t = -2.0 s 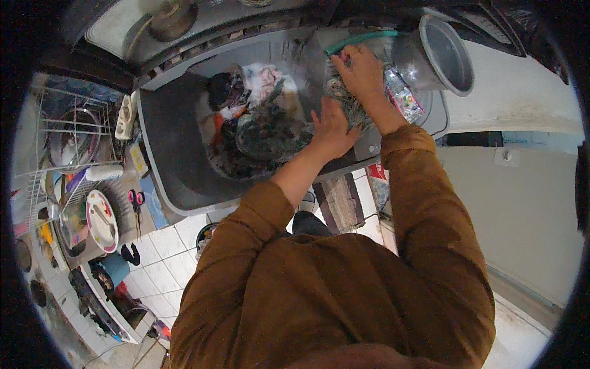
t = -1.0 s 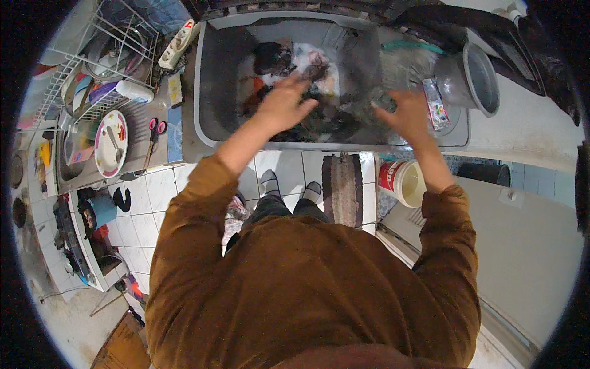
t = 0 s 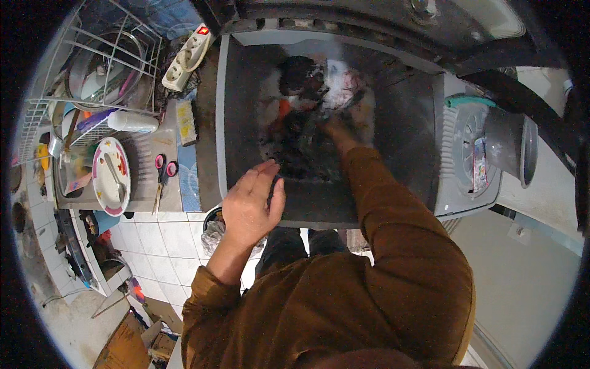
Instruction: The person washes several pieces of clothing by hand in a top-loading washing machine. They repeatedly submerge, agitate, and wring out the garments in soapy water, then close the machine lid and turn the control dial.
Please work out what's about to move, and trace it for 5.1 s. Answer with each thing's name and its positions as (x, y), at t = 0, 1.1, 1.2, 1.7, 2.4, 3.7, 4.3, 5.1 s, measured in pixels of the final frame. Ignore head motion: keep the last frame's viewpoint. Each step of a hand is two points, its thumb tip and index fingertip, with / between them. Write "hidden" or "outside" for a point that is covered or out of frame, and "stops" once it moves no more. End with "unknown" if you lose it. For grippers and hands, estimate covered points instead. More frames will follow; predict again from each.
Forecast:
green patterned cloth: (312, 138) (383, 152) (389, 151) (402, 155) (389, 145) (505, 170) (491, 164) (414, 178)
left hand: (279, 181)/(275, 166) (353, 116)/(371, 112) (358, 112)/(377, 109) (379, 115)/(384, 105) (299, 63)/(306, 56) (394, 119)/(378, 116) outside/(382, 10) unknown
right hand: (318, 116)/(326, 111) (424, 177)/(411, 152) (429, 173)/(413, 148) (468, 141)/(461, 122) (513, 140)/(510, 128) unknown

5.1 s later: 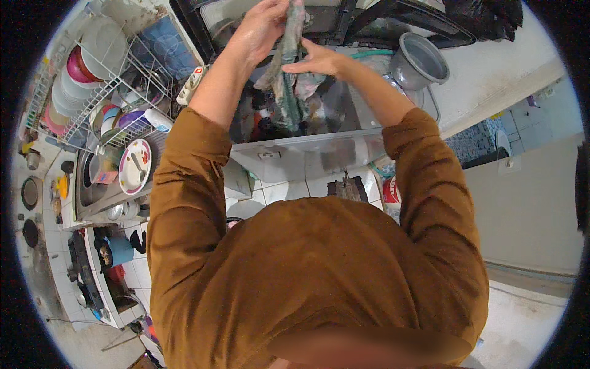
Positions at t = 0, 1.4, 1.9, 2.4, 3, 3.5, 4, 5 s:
green patterned cloth: (289, 78) (294, 90) (290, 85) (294, 81) (284, 104) (288, 100) (302, 97) (292, 80)
left hand: outside (292, 75)/(294, 81) (287, 43)/(292, 56) (291, 124)/(280, 106) (273, 85)/(277, 86) (274, 91)/(276, 94) (261, 105)/(256, 105) (271, 67)/(268, 71)
right hand: (287, 62)/(292, 46) (301, 82)/(301, 75) (293, 126)/(292, 124) (309, 54)/(298, 59) (282, 103)/(292, 87) (306, 92)/(306, 89) (336, 67)/(327, 70) (328, 70)/(324, 62)

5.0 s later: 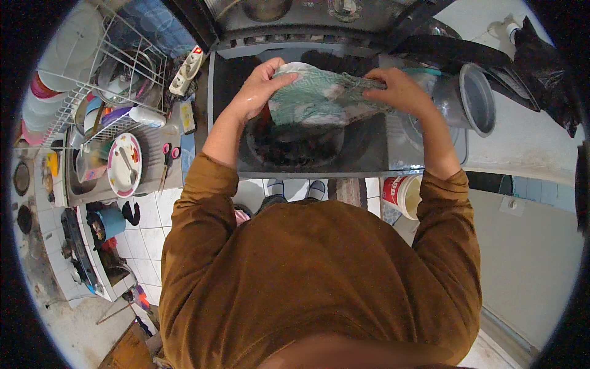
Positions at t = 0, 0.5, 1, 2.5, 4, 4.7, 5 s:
green patterned cloth: (321, 96) (330, 94) (308, 89) (365, 111) (372, 91) (318, 134) (321, 115)
left hand: (296, 75)/(290, 79) (302, 83)/(288, 55) (291, 80)/(301, 76) (346, 102)/(331, 84) (366, 118)/(341, 88) (359, 105)/(354, 103) (378, 126)/(375, 118)
right hand: (368, 91)/(364, 77) (362, 66)/(351, 65) (345, 68)/(338, 53) (360, 82)/(354, 68) (393, 56)/(378, 40) (337, 105)/(328, 92) (343, 91)/(332, 81)

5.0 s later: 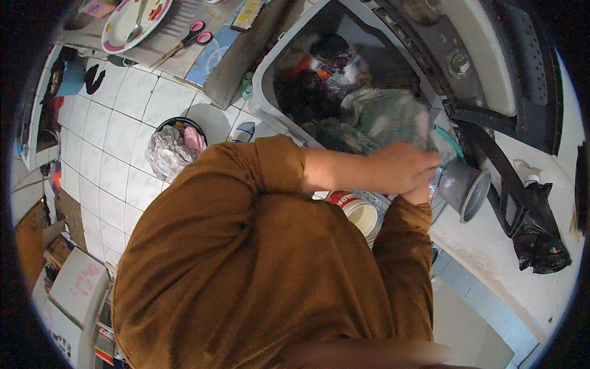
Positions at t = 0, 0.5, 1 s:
green patterned cloth: (389, 122) (418, 139) (385, 145)
left hand: (431, 173)/(430, 164) (421, 155)/(419, 129) (439, 142)/(440, 137)
right hand: (422, 123)/(414, 106) (437, 119)/(426, 103) (422, 130)/(415, 114)

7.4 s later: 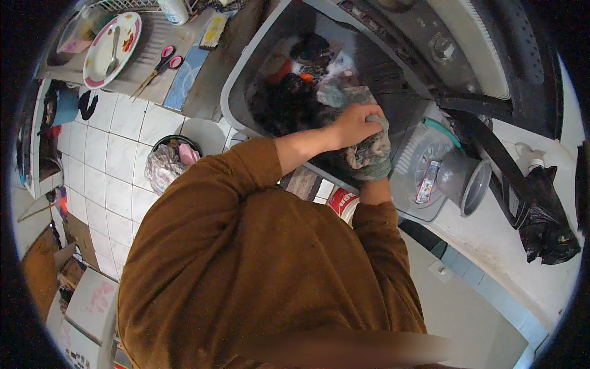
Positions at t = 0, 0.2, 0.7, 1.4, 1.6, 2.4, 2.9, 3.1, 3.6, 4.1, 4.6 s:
green patterned cloth: (363, 138) (357, 137) (367, 128) (367, 139) (374, 130) (363, 122) (399, 125) (401, 128) (416, 142) (402, 139) (393, 139)
left hand: (378, 128)/(381, 122) (378, 143)/(382, 136) (378, 154)/(383, 146) (371, 93)/(369, 77) (362, 115)/(364, 89) (342, 74)/(341, 64) (374, 132)/(375, 116) (374, 113)/(382, 99) (345, 1)/(358, 5) (350, 46)/(360, 69) outside
right hand: (351, 130)/(362, 110) (348, 126)/(358, 105) (350, 120)/(359, 100) (352, 129)/(360, 109) (367, 112)/(379, 97) (396, 148)/(379, 141) (434, 138)/(424, 120) (439, 144)/(427, 131) (483, 211)/(482, 197) (453, 184)/(448, 176) (469, 218)/(467, 208)

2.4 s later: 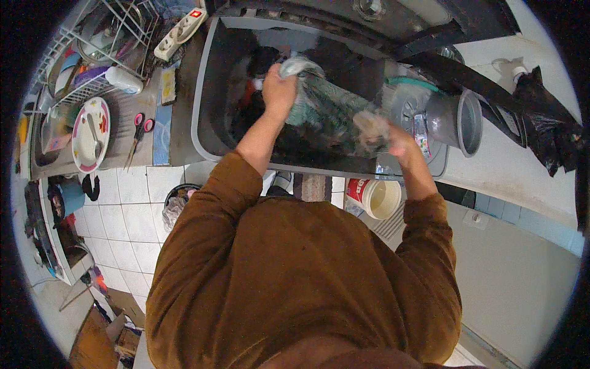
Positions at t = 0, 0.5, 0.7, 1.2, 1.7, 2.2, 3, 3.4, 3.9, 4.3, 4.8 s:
green patterned cloth: (330, 111) (360, 97) (362, 100) (376, 106) (366, 109) (355, 114) (378, 108) (476, 111) (433, 136) (428, 132) (329, 101)
left hand: (291, 76)/(287, 69) (341, 115)/(337, 100) (329, 98)/(333, 82) (245, 18)/(261, 14) (273, 52)/(296, 66) (222, 27)/(229, 17) (287, 111)/(292, 78) (357, 133)/(355, 112) (324, 74)/(331, 65) (327, 88)/(330, 90) (346, 67)/(349, 70)
right hand: (370, 121)/(354, 121) (396, 94)/(378, 83) (406, 98)/(390, 91) (484, 142)/(476, 130) (441, 130)/(433, 124) (474, 157)/(468, 147) (414, 105)/(413, 83) (558, 174)/(559, 144) (521, 173)/(526, 155) (508, 150)/(517, 131) (301, 142)/(312, 121)

